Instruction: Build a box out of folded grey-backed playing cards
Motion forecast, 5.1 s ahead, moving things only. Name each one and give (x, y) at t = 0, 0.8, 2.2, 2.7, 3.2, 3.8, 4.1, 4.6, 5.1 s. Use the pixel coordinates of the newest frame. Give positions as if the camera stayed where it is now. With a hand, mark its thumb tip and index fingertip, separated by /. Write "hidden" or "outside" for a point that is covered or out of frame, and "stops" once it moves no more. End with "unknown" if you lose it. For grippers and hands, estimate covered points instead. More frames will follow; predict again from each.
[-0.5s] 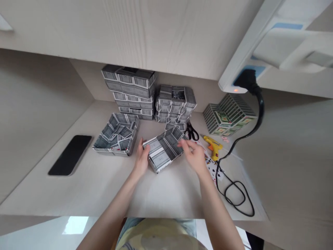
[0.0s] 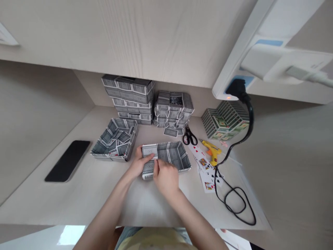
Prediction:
open grey playing-card box with a partial top panel: (166, 159) (166, 167) (166, 187) stops
ace of hearts playing card: hidden hidden (193, 155) (185, 153) (174, 136) (167, 141) (168, 138) (167, 140) (167, 141)
red hearts number card with grey back: (171, 131) (171, 131) (174, 135) (172, 144) (160, 139) (162, 140) (163, 140) (165, 141) (166, 142)
grey-backed playing card: (178, 131) (178, 131) (173, 143) (166, 148) stops
left hand: (152, 153)/(146, 146) (144, 150)/(151, 153) (177, 148)/(178, 137) (171, 150)/(173, 144) (155, 132)/(156, 136) (166, 139)/(164, 138) (165, 137)/(164, 138) (164, 136)/(162, 143) (164, 136)/(162, 142)
right hand: (157, 161)/(156, 167) (194, 150)/(190, 147) (192, 153)/(191, 150) (192, 152)/(190, 154) (176, 138)/(176, 134) (171, 142)/(170, 135) (172, 139)/(171, 141) (171, 140)/(171, 139) (170, 142)/(169, 140)

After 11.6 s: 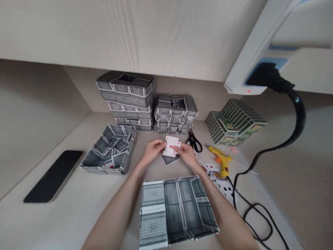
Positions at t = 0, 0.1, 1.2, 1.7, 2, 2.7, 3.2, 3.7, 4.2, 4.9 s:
left hand: (167, 144)/(166, 147) (168, 145)/(166, 148) (169, 148)/(166, 151) (168, 146)/(167, 149) (170, 149)/(167, 156) (170, 150)/(165, 156) (171, 151)/(167, 157) (171, 151)/(166, 157) (171, 152)/(166, 158) (169, 150)/(167, 155)

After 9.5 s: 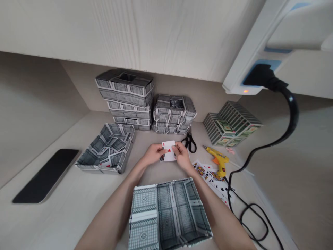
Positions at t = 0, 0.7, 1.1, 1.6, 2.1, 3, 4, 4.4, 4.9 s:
ace of hearts playing card: (169, 151) (167, 150) (167, 150) (167, 149) (166, 149) (166, 150) (165, 154) (164, 157) (161, 152)
left hand: (169, 152)/(166, 154) (165, 145)/(165, 144) (165, 144)/(166, 142) (165, 144)/(165, 137) (165, 144)/(166, 140) (164, 145)/(164, 145) (162, 147)/(166, 148) (163, 148)/(167, 149) (166, 145)/(167, 145)
right hand: (173, 147)/(172, 148) (172, 147)/(172, 146) (172, 146)/(172, 146) (172, 147)/(171, 145) (172, 147)/(171, 145) (172, 146)/(172, 147) (174, 149)/(170, 147) (169, 150)/(167, 153) (168, 152)/(164, 151)

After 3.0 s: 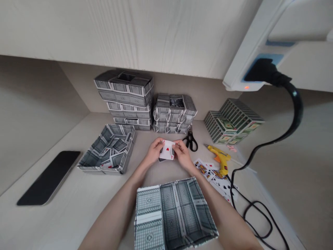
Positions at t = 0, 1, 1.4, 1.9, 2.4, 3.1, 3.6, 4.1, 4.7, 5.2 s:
ace of hearts playing card: (167, 149) (166, 153) (165, 156) (162, 152) (162, 153) (162, 153) (162, 155) (163, 153) (161, 155) (162, 156)
left hand: (165, 144)/(165, 144) (163, 146)/(167, 148) (164, 147)/(168, 149) (167, 144)/(168, 145) (167, 143)/(167, 141) (168, 144)/(165, 147) (168, 144)/(168, 148) (171, 147)/(165, 149) stops
right hand: (173, 145)/(173, 146) (175, 148)/(171, 146) (170, 150)/(169, 153) (169, 151)/(165, 150) (167, 153)/(164, 152) (168, 150)/(163, 154) (166, 153)/(165, 156) stops

